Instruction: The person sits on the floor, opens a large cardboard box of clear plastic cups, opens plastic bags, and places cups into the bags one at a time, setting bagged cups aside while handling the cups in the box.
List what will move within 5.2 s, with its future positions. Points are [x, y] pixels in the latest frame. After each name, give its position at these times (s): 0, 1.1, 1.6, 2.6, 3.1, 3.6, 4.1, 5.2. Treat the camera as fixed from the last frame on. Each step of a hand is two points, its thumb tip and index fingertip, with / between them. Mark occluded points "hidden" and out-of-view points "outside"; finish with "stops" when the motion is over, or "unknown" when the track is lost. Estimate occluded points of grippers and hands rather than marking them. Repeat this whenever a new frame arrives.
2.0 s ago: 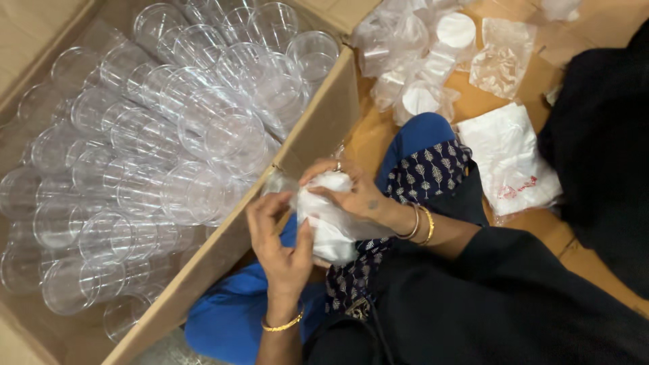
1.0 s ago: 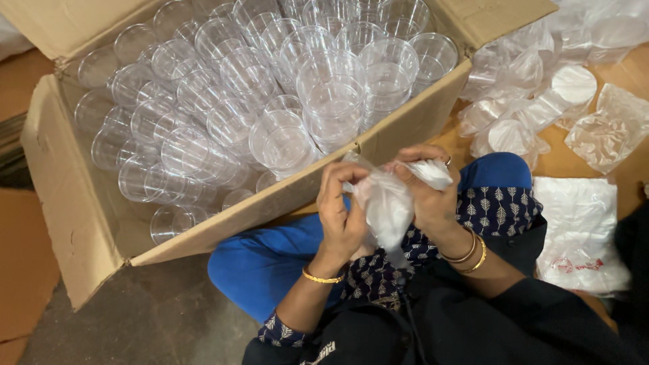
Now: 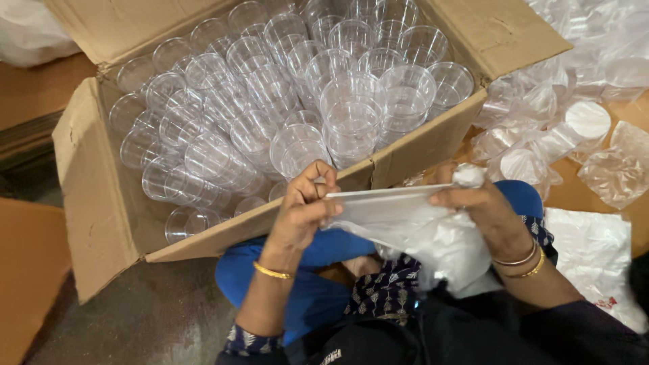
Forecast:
bunch of white plastic bags: [461, 243] [465, 186] [524, 166] outside [591, 175] [448, 224] [446, 224] [410, 238]
clear plastic bag: [396, 218] [413, 248] [480, 171] outside stops
clear plastic cup: [352, 127] [386, 188] [479, 178] outside stops
clear plastic bag: [617, 166] [617, 166] [617, 166] [643, 132] outside [431, 185] [413, 220] [385, 251]
left hand: [339, 208]/[330, 188] [352, 181]/[373, 157] [405, 224]/[409, 189] [384, 221]/[384, 207] [397, 212]/[397, 199] [402, 189]/[401, 188] [389, 227]/[390, 208] [377, 217]/[374, 213]
right hand: [436, 199]/[457, 202] [430, 166]/[429, 161] [519, 150]/[516, 133] [633, 168]/[638, 153] [594, 140]/[624, 126] [425, 238]/[418, 222] [430, 201]/[431, 193] [395, 211]/[416, 207]

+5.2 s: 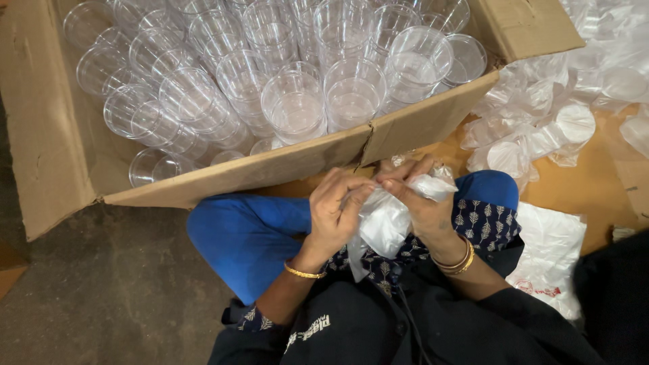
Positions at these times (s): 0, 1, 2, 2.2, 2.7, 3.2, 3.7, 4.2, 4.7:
bunch of white plastic bags: [398, 213] [420, 237] [367, 148] [389, 155] [432, 173] [438, 166] [444, 159] [407, 205] [401, 204]
clear plastic bag: [373, 223] [355, 226] [307, 188] [318, 186] [400, 224] hidden hidden hidden hidden
clear plastic cup: [294, 102] [294, 102] [298, 111] [315, 150] [395, 243] hidden hidden hidden hidden
crumpled clear plastic bag: hidden hidden hidden hidden hidden hidden [407, 184] [395, 211] [390, 208]
left hand: [369, 187]/[366, 183] [320, 189]/[314, 175] [276, 127]/[264, 100] [281, 158]/[295, 123] [410, 248]/[415, 218] [411, 185]/[407, 155] [415, 172]/[408, 157] [394, 173]/[392, 163] [391, 181]/[388, 181]
right hand: [387, 185]/[409, 182] [385, 199]/[414, 205] [348, 138]/[344, 129] [363, 139]/[363, 134] [417, 153]/[430, 142] [527, 130]/[550, 108] [429, 149]/[439, 139] [414, 161]/[428, 159] [411, 161]/[414, 162]

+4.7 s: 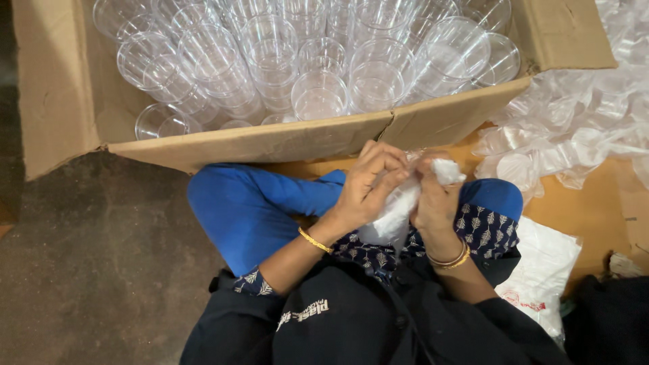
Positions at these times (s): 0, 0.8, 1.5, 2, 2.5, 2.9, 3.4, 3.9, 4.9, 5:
bunch of white plastic bags: [408, 201] [508, 170] [435, 228] [413, 218] [412, 236] [420, 188] [416, 213] [414, 233] [424, 237] [425, 236]
crumpled clear plastic bag: [396, 203] [570, 176] [380, 171] [402, 206] [387, 207] hidden hidden hidden hidden hidden
left hand: [402, 176]/[399, 176] [246, 94]/[229, 80] [355, 156]/[359, 140] [396, 200]/[401, 187] [378, 192]/[384, 185] [381, 196]/[383, 177] [367, 183]/[366, 168] [403, 176]/[408, 154] [378, 167]/[370, 165] [371, 173]/[364, 172]
right hand: [423, 159]/[426, 161] [575, 132]/[567, 127] [423, 201]/[416, 189] [410, 196]/[409, 183] [400, 210]/[393, 195] [422, 156]/[428, 148] [421, 157]/[412, 159] [412, 189]/[419, 183] [424, 193]/[423, 191] [425, 191]/[424, 188]

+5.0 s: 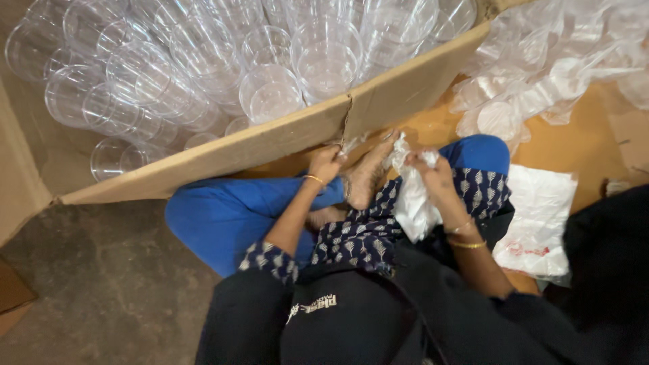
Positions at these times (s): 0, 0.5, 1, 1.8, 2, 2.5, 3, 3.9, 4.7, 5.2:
bunch of white plastic bags: [418, 201] [399, 203] [392, 206] [409, 200] [415, 187] [429, 186] [422, 193] [408, 188] [419, 207] [397, 215]
crumpled clear plastic bag: hidden [375, 154] [359, 154] [366, 153] [373, 146] [365, 140] [365, 153] [362, 160] [346, 163] [396, 190]
left hand: [353, 151]/[346, 150] [356, 228]/[357, 211] [350, 165]/[347, 167] [345, 169]/[350, 160] [353, 163]/[355, 153] [325, 153]/[320, 143] [348, 164]/[354, 149] [336, 168]/[306, 125] [313, 148]/[322, 141] [365, 193]/[375, 148]
right hand: [409, 156]/[408, 154] [382, 157]/[376, 151] [378, 177]/[379, 151] [386, 160]/[400, 133] [393, 148]/[409, 127] [425, 130]/[416, 125] [402, 146]/[402, 139] [402, 147]/[401, 147] [393, 174]/[397, 168] [384, 184]/[380, 171]

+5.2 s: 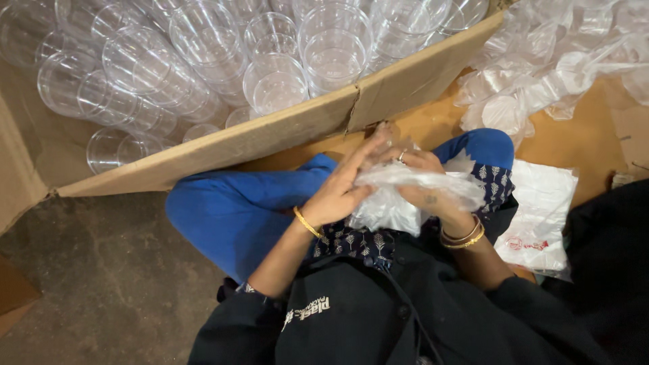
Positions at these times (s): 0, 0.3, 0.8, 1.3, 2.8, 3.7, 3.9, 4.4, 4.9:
bunch of white plastic bags: [401, 211] [416, 195] [421, 218] [418, 232] [409, 225] [410, 202] [407, 195] [417, 197] [408, 233]
crumpled clear plastic bag: [401, 186] [374, 168] [371, 187] [360, 193] [358, 197] [368, 193] [377, 195] [376, 203] [380, 207]
left hand: [370, 188]/[380, 143] [345, 180]/[358, 156] [347, 181]/[359, 158] [327, 172]/[345, 154] [358, 191]/[365, 165] [369, 193]/[367, 178] [370, 202]/[377, 189] [370, 221]/[382, 207] [359, 210]/[364, 198]
right hand: [388, 179]/[385, 166] [407, 164]/[403, 148] [383, 189]/[384, 184] [387, 203]/[380, 197] [389, 182]/[377, 175] [382, 182]/[388, 172] [381, 177]/[388, 163] [382, 192]/[393, 178] [399, 186]/[392, 175]

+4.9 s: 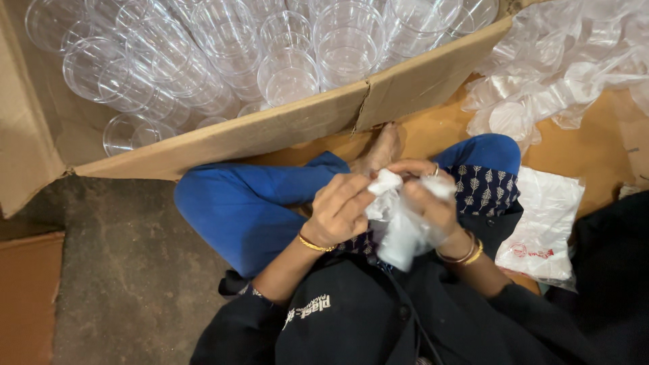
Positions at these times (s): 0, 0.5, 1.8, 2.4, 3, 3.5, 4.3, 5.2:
bunch of white plastic bags: [411, 228] [415, 204] [386, 186] [404, 173] [382, 189] [375, 196] [438, 93] [423, 125]
crumpled clear plastic bag: [385, 193] [383, 188] [202, 285] stops
clear plastic bag: hidden hidden [367, 194] [368, 178] [372, 194] [365, 195] [358, 151] [354, 156]
clear plastic cup: [348, 41] [348, 41] [348, 41] [348, 41] [348, 41] [348, 41] [348, 41] [344, 110]
left hand: [364, 203]/[369, 190] [350, 199]/[358, 191] [355, 158]/[355, 137] [369, 173]/[360, 154] [359, 175]/[360, 171] [353, 187]/[358, 146] [306, 92]/[300, 76] [309, 98]/[344, 73]
right hand: [404, 182]/[398, 171] [412, 176]/[413, 170] [371, 158]/[382, 145] [384, 149]/[391, 146] [400, 135]/[388, 143] [398, 147]/[385, 160] [409, 82]/[418, 85] [405, 101]/[404, 91]

